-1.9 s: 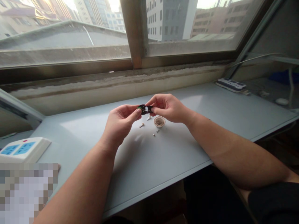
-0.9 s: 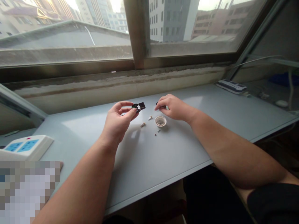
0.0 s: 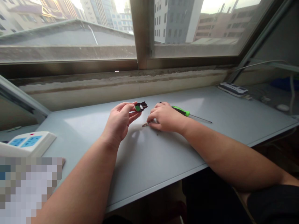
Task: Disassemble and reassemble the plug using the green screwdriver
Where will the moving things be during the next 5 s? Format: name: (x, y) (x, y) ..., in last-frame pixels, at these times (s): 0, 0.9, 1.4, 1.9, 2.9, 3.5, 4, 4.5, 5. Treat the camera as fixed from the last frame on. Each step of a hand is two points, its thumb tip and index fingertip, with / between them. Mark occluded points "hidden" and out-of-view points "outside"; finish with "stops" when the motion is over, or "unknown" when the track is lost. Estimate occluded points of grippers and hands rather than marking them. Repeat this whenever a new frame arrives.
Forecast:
dark plug half with green insert: (141, 107) (147, 110) (146, 109) (146, 111) (147, 115) (147, 117) (147, 114) (138, 109) (137, 109)
metal plug prong: hidden (152, 104) (150, 106) (151, 108) (149, 111) (148, 113) (149, 110) (143, 105) (143, 105)
left hand: (137, 105)/(136, 105) (148, 110)/(145, 105) (148, 111)/(146, 106) (148, 110)/(146, 108) (150, 112)/(148, 111) (151, 114)/(148, 112) (150, 112)/(146, 110) (141, 107)/(138, 105) (138, 108)/(136, 106)
right hand: (150, 124)/(149, 125) (156, 108)/(152, 105) (154, 109)/(152, 109) (154, 110)/(153, 108) (151, 114)/(149, 111) (152, 116)/(150, 114) (149, 113)/(150, 111) (149, 112)/(150, 111) (147, 125)/(147, 128)

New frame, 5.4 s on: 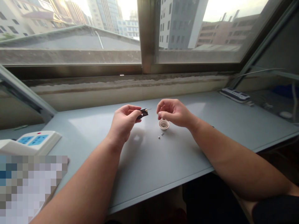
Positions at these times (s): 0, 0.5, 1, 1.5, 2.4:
metal plug prong: (148, 128) (148, 128) (151, 132) (153, 115) (152, 116)
left hand: (144, 112)/(141, 110) (144, 113)/(141, 111) (145, 113)/(142, 112) (149, 114)/(145, 110) (153, 116)/(147, 113)
right hand: (157, 118)/(158, 116) (157, 126)/(155, 126) (153, 131)/(153, 133) (154, 119)/(153, 115) (152, 118)/(158, 116)

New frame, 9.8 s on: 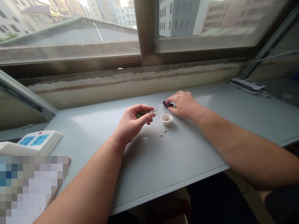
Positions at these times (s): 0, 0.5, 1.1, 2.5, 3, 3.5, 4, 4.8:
dark plug cover: (168, 105) (168, 98) (171, 110) (171, 110) (171, 110) (171, 110) (169, 108) (174, 100)
left hand: (156, 113)/(154, 110) (156, 115)/(154, 111) (156, 116)/(153, 111) (158, 116)/(156, 109) (158, 116)/(156, 110) (156, 117)/(156, 112) (155, 117)/(154, 112) (152, 120)/(151, 113)
right hand: (170, 107)/(166, 104) (168, 101)/(163, 95) (158, 114)/(157, 112) (158, 109)/(159, 113) (158, 110)/(159, 113) (158, 113)/(158, 116) (168, 109)/(167, 106) (166, 103)/(160, 103)

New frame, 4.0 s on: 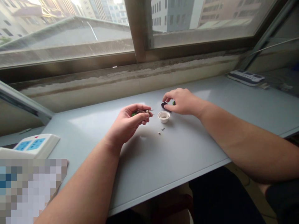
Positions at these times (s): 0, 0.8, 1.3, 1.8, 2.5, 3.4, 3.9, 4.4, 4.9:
dark plug half with green insert: (140, 113) (140, 113) (141, 113) (141, 113) (140, 112) (140, 113) (140, 113) (144, 118) (145, 118)
dark plug cover: (165, 106) (168, 97) (160, 105) (161, 108) (160, 105) (158, 94) (152, 101) (145, 113) (146, 114)
left hand: (151, 116)/(150, 110) (148, 118)/(147, 112) (149, 116)/(147, 110) (151, 116)/(149, 110) (150, 116)/(148, 110) (151, 114)/(149, 110) (140, 102)/(144, 105) (142, 102)/(147, 107) (147, 111)/(152, 110)
right hand: (166, 106)/(164, 103) (162, 100)/(156, 101) (154, 113)/(155, 114) (154, 112)/(155, 115) (157, 111)/(154, 114) (160, 101)/(156, 94) (157, 107)/(153, 98) (152, 117)/(146, 110) (154, 117)/(146, 111)

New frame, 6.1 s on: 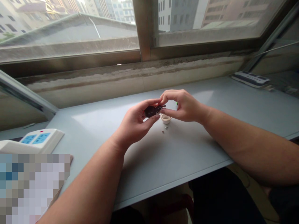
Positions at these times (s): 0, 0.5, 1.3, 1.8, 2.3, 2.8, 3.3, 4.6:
dark plug half with green insert: (152, 114) (146, 109) (141, 109) (149, 110) (153, 111) (154, 112) (154, 113) (157, 113)
dark plug cover: (152, 111) (146, 106) (142, 107) (149, 108) (153, 109) (154, 111) (154, 112) (157, 112)
metal plug prong: (163, 106) (156, 102) hidden hidden (149, 101) (149, 102) (146, 105) (149, 106)
metal plug prong: (164, 108) (157, 104) hidden hidden (147, 101) (147, 104) (145, 107) (148, 109)
small silver screw: (163, 131) (163, 131) (163, 119) (162, 111) (160, 110) (158, 113) (158, 112) hidden
left hand: (164, 117)/(164, 102) (157, 114)/(154, 98) (142, 105)/(144, 102) (157, 111)/(149, 102) (158, 110)/(157, 106) (160, 111)/(158, 108) (160, 112)/(155, 110) (162, 112)/(159, 107)
right hand: (161, 112)/(163, 109) (161, 113)/(157, 104) (159, 127)/(161, 131) (162, 112)/(163, 111) (161, 113)/(161, 110) (160, 116)/(158, 114) (161, 115)/(159, 115) (161, 120)/(164, 111)

